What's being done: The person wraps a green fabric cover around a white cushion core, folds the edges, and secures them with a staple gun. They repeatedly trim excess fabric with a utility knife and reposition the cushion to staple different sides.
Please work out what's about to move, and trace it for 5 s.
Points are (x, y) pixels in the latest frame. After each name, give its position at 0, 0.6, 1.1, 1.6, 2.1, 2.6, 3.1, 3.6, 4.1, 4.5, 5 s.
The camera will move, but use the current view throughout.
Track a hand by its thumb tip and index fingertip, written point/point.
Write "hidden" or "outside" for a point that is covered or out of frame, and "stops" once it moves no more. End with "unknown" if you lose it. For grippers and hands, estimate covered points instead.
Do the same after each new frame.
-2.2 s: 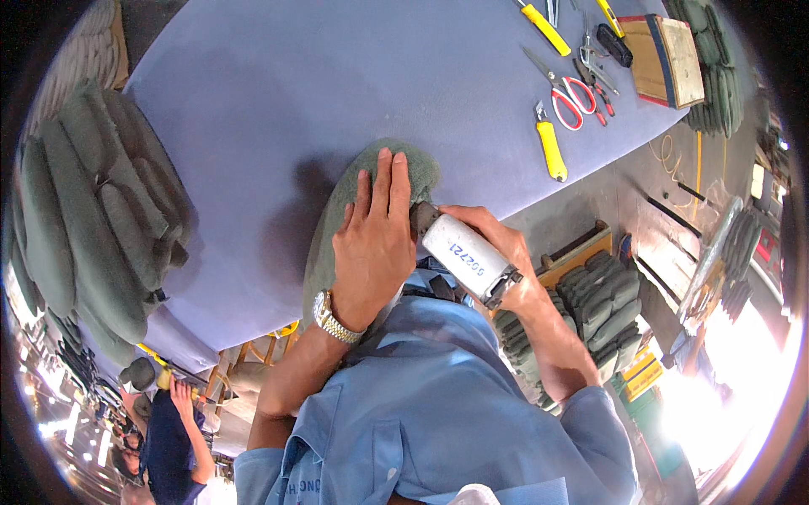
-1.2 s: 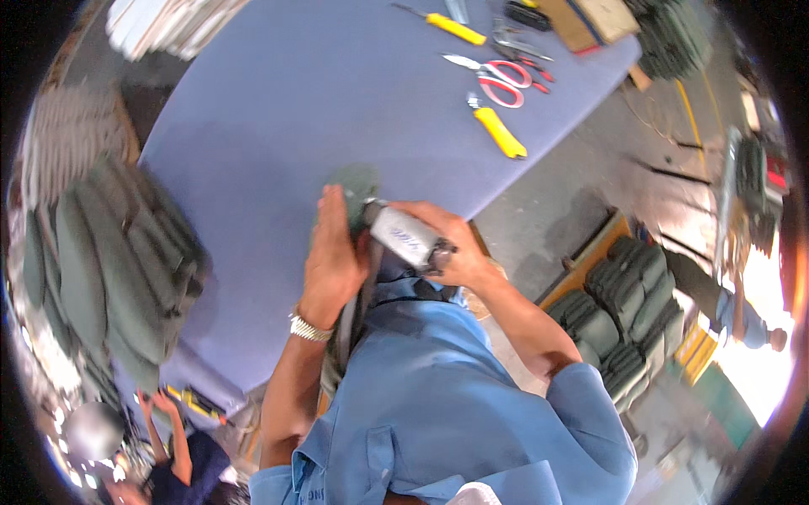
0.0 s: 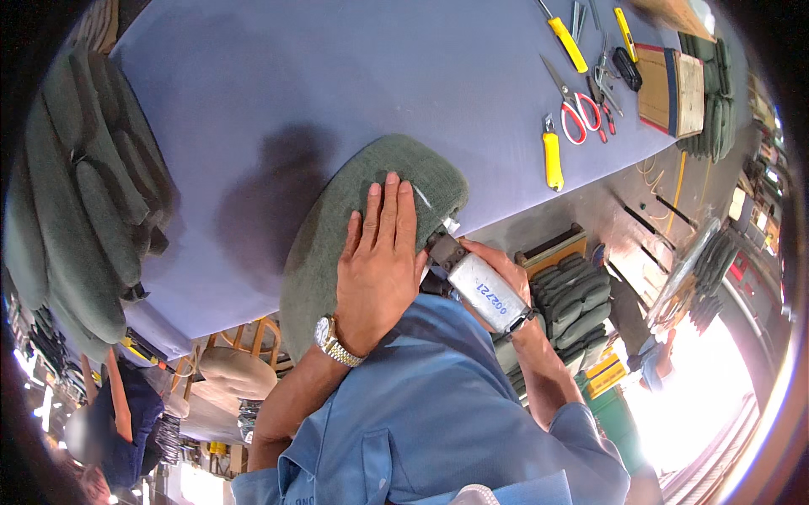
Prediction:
green fabric-covered cushion: (354, 227) (348, 221) (350, 229) (342, 215) (384, 227) (391, 221) (384, 216) (389, 211) (392, 205) stops
silver pneumatic staple gun: (480, 288) (468, 279) (470, 283) (447, 266) (518, 233) (522, 226) (517, 243) (521, 254) (522, 246) stops
left hand: (419, 252)/(403, 185) (401, 245)/(396, 178) (395, 248)/(396, 178) (366, 270)/(334, 216) (434, 250)/(424, 195) (460, 186)/(454, 136) (452, 219)/(438, 158) (456, 225)/(444, 164) (460, 223)/(452, 166) stops
right hand: (457, 288)/(461, 242) (451, 290)/(456, 234) (449, 294)/(448, 235) (436, 276)/(439, 229) (493, 250)/(510, 210) (499, 242)/(508, 202) (494, 253)/(511, 211) (496, 263)/(506, 217) (497, 254)/(504, 216) stops

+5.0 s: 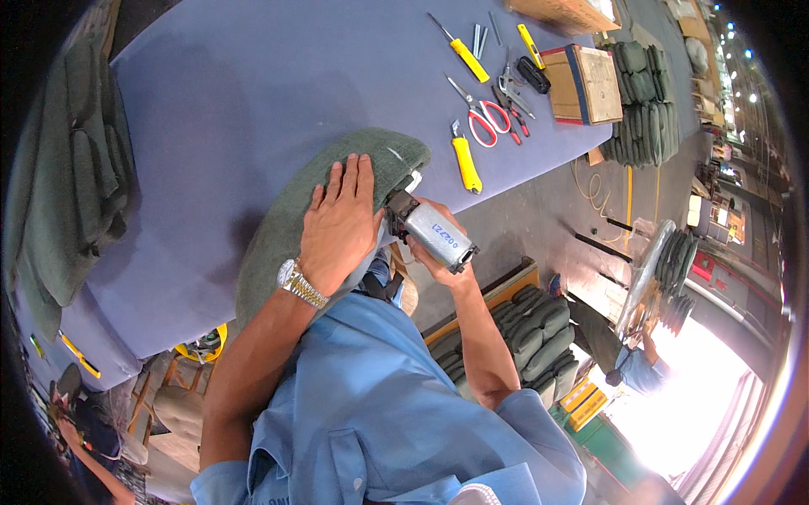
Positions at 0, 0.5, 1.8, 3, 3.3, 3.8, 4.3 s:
silver pneumatic staple gun: (434, 232) (434, 223) (420, 225) (443, 283) (439, 278) (429, 270) (417, 265)
left hand: (374, 211)/(361, 158) (385, 234)/(422, 182) (431, 286)/(403, 205) (427, 315)/(452, 263) (428, 314)/(446, 256) (422, 306)/(429, 241) (410, 298)/(412, 233)
right hand: (410, 240)/(415, 201) (407, 238)/(413, 197) (395, 241)/(450, 192) (410, 289)/(470, 276) (409, 290)/(468, 266) (417, 290)/(440, 249) (410, 305)/(413, 274)

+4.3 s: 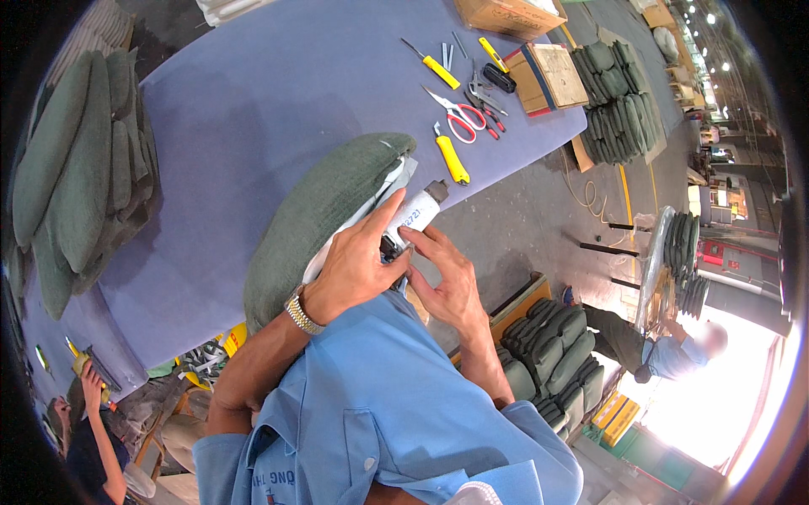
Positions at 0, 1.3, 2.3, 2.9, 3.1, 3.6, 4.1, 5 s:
green fabric-covered cushion: (321, 221) (335, 228) (335, 231) (326, 222) stops
silver pneumatic staple gun: (411, 221) (433, 222) (425, 197) (414, 221) (417, 219) (418, 216) (416, 213) (401, 217)
left hand: (407, 253)/(401, 186) (330, 177)/(324, 160) (370, 193)/(354, 150) (354, 206)/(342, 151) (354, 208)/(343, 152) (357, 204)/(346, 149) (354, 204)/(348, 149) (357, 210)/(336, 160)
right hand: (410, 269)/(408, 228) (410, 238)/(426, 214) (404, 211)/(409, 198) (395, 236)/(400, 213) (399, 236)/(402, 214) (398, 233)/(403, 211) (397, 232)/(398, 208) (384, 232)/(399, 207)

